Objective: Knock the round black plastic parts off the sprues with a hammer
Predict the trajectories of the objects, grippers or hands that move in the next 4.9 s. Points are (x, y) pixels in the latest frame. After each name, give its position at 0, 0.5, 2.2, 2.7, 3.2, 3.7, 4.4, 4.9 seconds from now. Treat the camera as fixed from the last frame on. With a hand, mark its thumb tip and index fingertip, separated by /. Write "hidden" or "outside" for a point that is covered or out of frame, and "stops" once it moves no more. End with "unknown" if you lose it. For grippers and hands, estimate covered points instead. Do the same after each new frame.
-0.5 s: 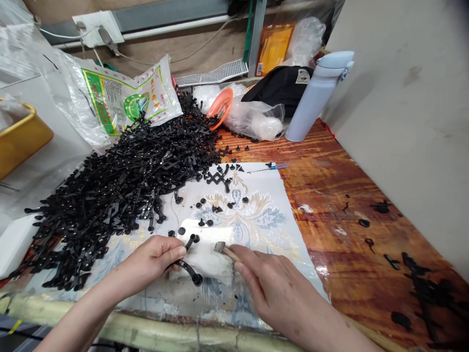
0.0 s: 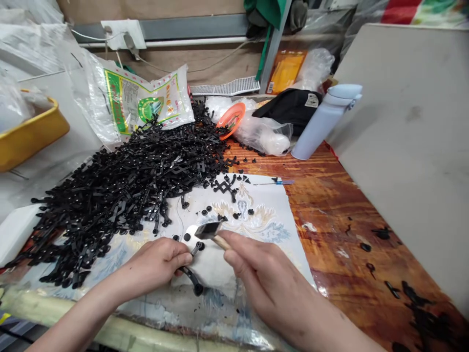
wooden-handled hammer: (220, 241) (220, 238) (275, 210) (287, 228) stops
black plastic sprue: (191, 272) (187, 271) outside hidden hidden hidden hidden hidden
round black plastic part: hidden hidden hidden (218, 220) (210, 257) stops
round black plastic part: hidden hidden hidden hidden hidden (222, 223) (220, 253) (220, 253)
left hand: (192, 254)/(175, 271) (190, 254)/(173, 267) (127, 351)/outside unknown
right hand: (233, 255)/(220, 256) (225, 250)/(216, 251) (284, 218)/(280, 209) (226, 221)/(219, 218) (215, 257)/(206, 256) (227, 227)/(217, 226) (214, 217)/(206, 216) (205, 247)/(199, 253)

